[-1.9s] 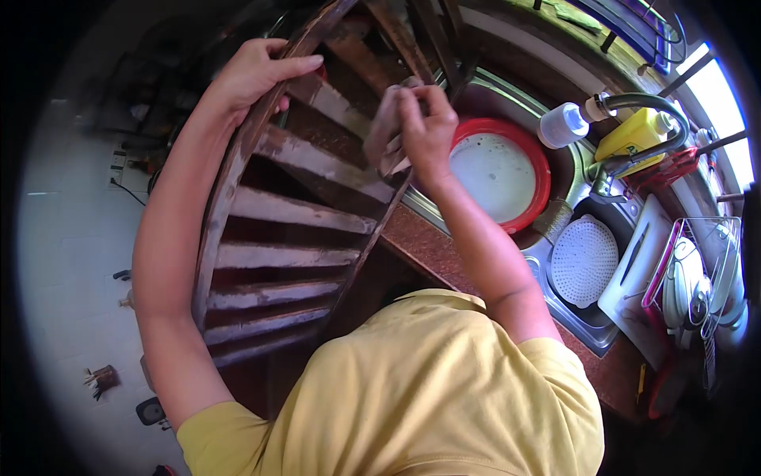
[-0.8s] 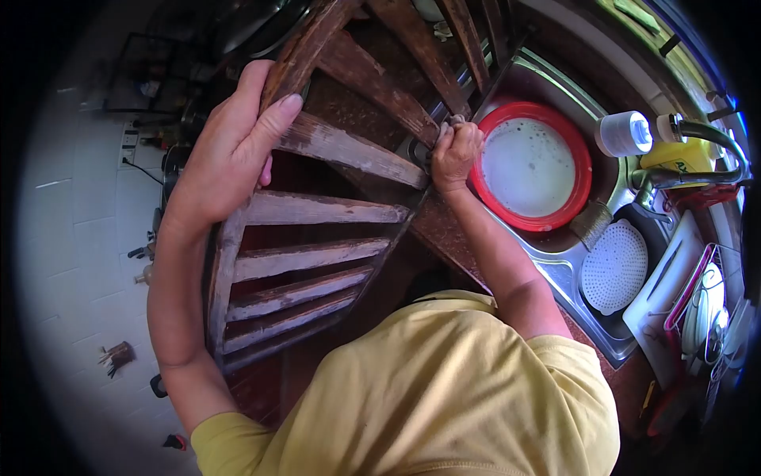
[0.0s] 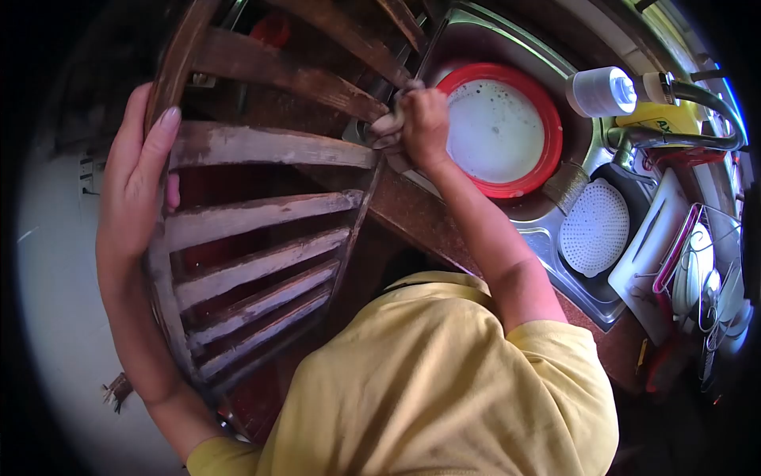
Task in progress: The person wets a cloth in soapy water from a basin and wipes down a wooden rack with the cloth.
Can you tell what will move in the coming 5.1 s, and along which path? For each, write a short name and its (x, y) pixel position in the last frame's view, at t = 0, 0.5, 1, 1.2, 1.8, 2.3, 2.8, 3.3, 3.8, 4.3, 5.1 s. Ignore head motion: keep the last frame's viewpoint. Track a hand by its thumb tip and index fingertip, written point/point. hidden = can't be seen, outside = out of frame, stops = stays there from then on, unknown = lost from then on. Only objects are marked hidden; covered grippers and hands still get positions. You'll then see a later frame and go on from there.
slatted wooden rack: (283, 146) (281, 149) (270, 151) (274, 148) (274, 143) (269, 150) (258, 150) (260, 157) (247, 158) (250, 155) (283, 141)
gray-brown cloth: (394, 123) (398, 125) (391, 121) (355, 90) (335, 108) (341, 84) (356, 100) (389, 111) (246, 143) (217, 134) (482, 115)
left hand: (169, 109)/(178, 85) (175, 103)/(181, 87) (174, 103)/(179, 87) (176, 101)/(182, 86) (174, 104)/(179, 85) (171, 103)/(179, 89) (168, 105)/(176, 94) (169, 108)/(177, 98) (144, 104)/(180, 98) (148, 104)/(183, 93) (167, 111)/(172, 87)
right hand: (403, 105)/(407, 99) (408, 114)/(405, 97) (396, 128)/(393, 110) (344, 84)/(351, 53) (343, 83)/(346, 59) (348, 41)/(356, 42) (368, 83)/(373, 91) (393, 127)/(400, 105) (238, 168)/(240, 128) (225, 161)/(208, 122) (478, 131)/(504, 103)

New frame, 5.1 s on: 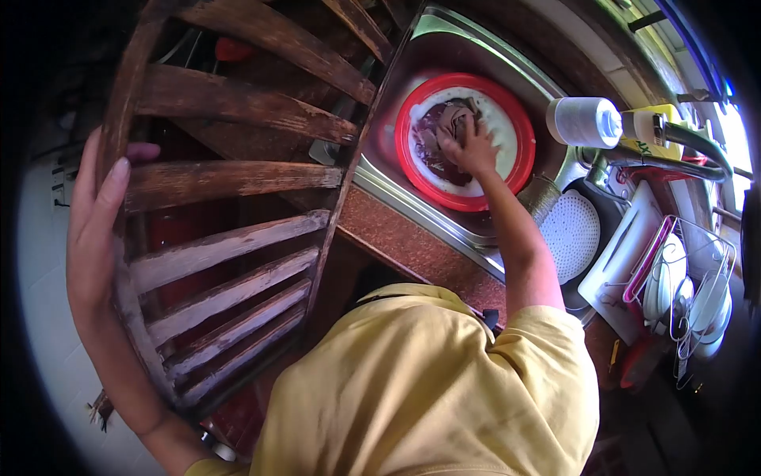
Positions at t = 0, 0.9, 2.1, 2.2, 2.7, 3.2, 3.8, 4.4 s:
slatted wooden rack: (244, 178) (237, 182) (255, 181) (255, 182) (252, 185) (239, 193) (238, 190) (241, 186)
gray-brown cloth: (453, 126) (448, 151) (424, 187) (423, 188) (427, 180) outside (363, 73) (364, 100)
left hand: (120, 158)/(126, 122) (123, 161)/(137, 118) (119, 154)/(136, 115) (121, 154)/(138, 113) (127, 157)/(142, 121) (147, 185)/(127, 100) (142, 207)/(126, 100) (145, 203)/(126, 96)
right hand: (448, 143)/(476, 114) (446, 154)/(441, 142) (418, 188)/(416, 176) (414, 193)/(416, 186) (410, 185)/(423, 192) (239, 26)/outside (351, 90)/(362, 61) (362, 108)/(369, 72)

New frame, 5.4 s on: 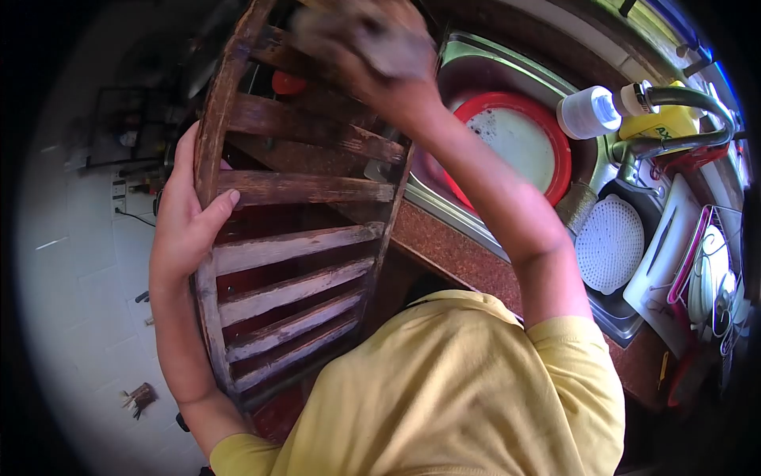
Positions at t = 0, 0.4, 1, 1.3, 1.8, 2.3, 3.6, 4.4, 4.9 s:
gray-brown cloth: (380, 45) (389, 79) (405, 161) (400, 152) (404, 156) (395, 161) outside outside (413, 23)
right hand: (341, 54)/(340, 23) (390, 87)/(389, 67) (412, 170)/(412, 155) (406, 163)/(410, 152) (415, 163)/(421, 151) (397, 177)/(402, 161) outside outside (406, 27)/(408, 15)

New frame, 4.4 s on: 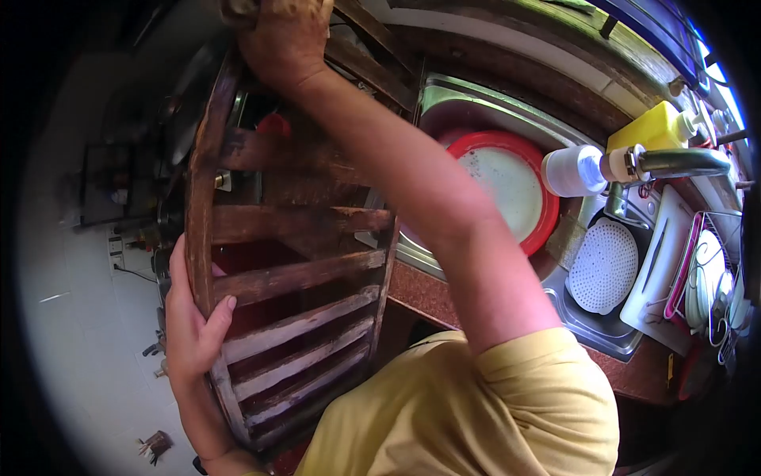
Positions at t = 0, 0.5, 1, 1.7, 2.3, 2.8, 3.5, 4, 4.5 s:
slatted wooden rack: (307, 274) (302, 276) (302, 276) (304, 272) (308, 272) (315, 287) (317, 285) (291, 308) (281, 320)
gray-brown cloth: (241, 12) (386, 76) (402, 97) (408, 58) (397, 58) (404, 210) (405, 188) (282, 262) (200, 72)
left hand: (227, 303)/(190, 229) (225, 300)/(185, 227) (225, 304)/(185, 232) (227, 299)/(190, 227) (232, 299)/(192, 228) (237, 304)/(201, 229) (241, 302)/(200, 227) (193, 279)/(205, 230) (147, 279)/(207, 224)
right hand: (241, 6)/outside (379, 82)/(380, 68) (399, 100)/(400, 84) (408, 63)/(409, 50) (398, 64)/(396, 46) (409, 216)/(406, 199) (401, 204)/(412, 185) (292, 251)/(276, 229) (215, 81)/(207, 48)

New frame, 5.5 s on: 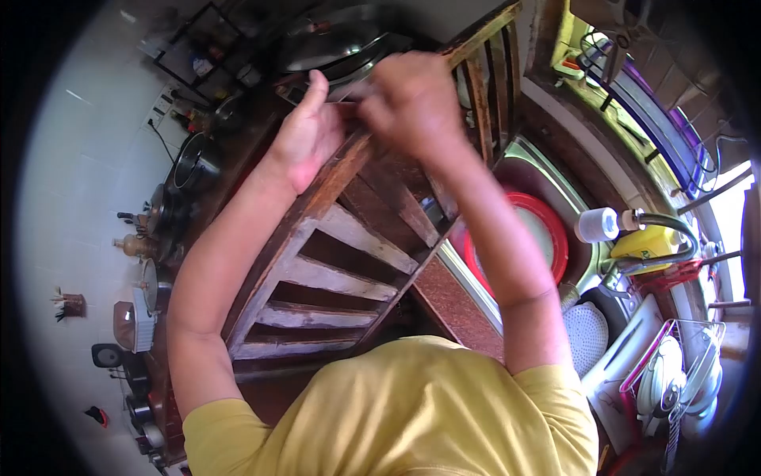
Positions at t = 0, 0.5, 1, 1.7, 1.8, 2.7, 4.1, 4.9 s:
slatted wooden rack: (398, 200) (420, 210) (407, 210) (372, 227) (359, 227) (367, 260) (386, 229) (390, 228)
gray-brown cloth: (369, 90) (331, 136) (319, 128) (246, 262) (279, 173) (364, 148) (387, 175) (417, 189)
left hand: (310, 72)/(379, 104) (270, 330)/(273, 248) (274, 342)/(269, 299) (259, 318)/(254, 268) (259, 317)/(256, 266) (298, 259)/(305, 208) (300, 264)/(302, 199) (310, 264)/(306, 197)
right hand: (368, 96)/(382, 91) (341, 142)/(359, 128) (328, 133)/(341, 118) (262, 264)/(260, 255) (296, 176)/(300, 173) (356, 164)/(373, 149) (368, 173)/(403, 153) (417, 193)/(422, 188)

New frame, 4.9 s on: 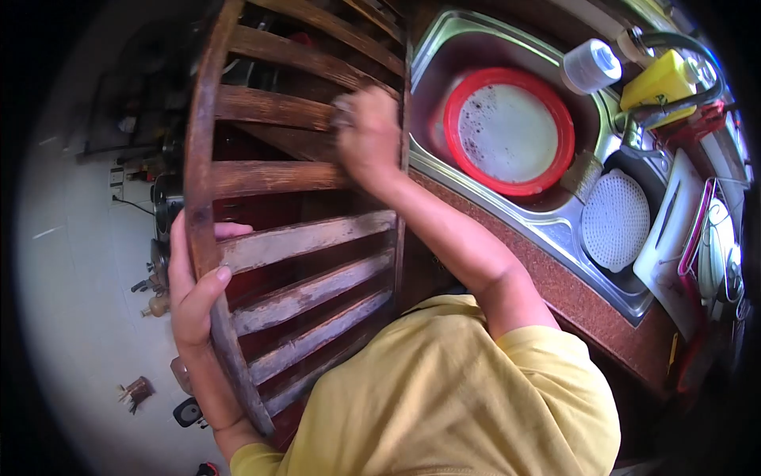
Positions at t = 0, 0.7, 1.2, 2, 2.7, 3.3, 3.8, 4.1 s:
gray-brown cloth: (344, 112) (392, 136) (394, 132) (317, 109) (268, 98) (227, 16) (391, 97) (404, 96)
left hand: (225, 271)/(207, 196) (223, 272)/(201, 201) (225, 272)/(200, 199) (220, 269)/(198, 202) stops
right hand: (347, 116)/(348, 108) (398, 122)/(401, 115) (395, 114)/(406, 112) (310, 112)/(324, 93) (283, 99)/(281, 79) (242, 40)/(248, 10) (402, 91)/(396, 74) (405, 97)/(417, 93)

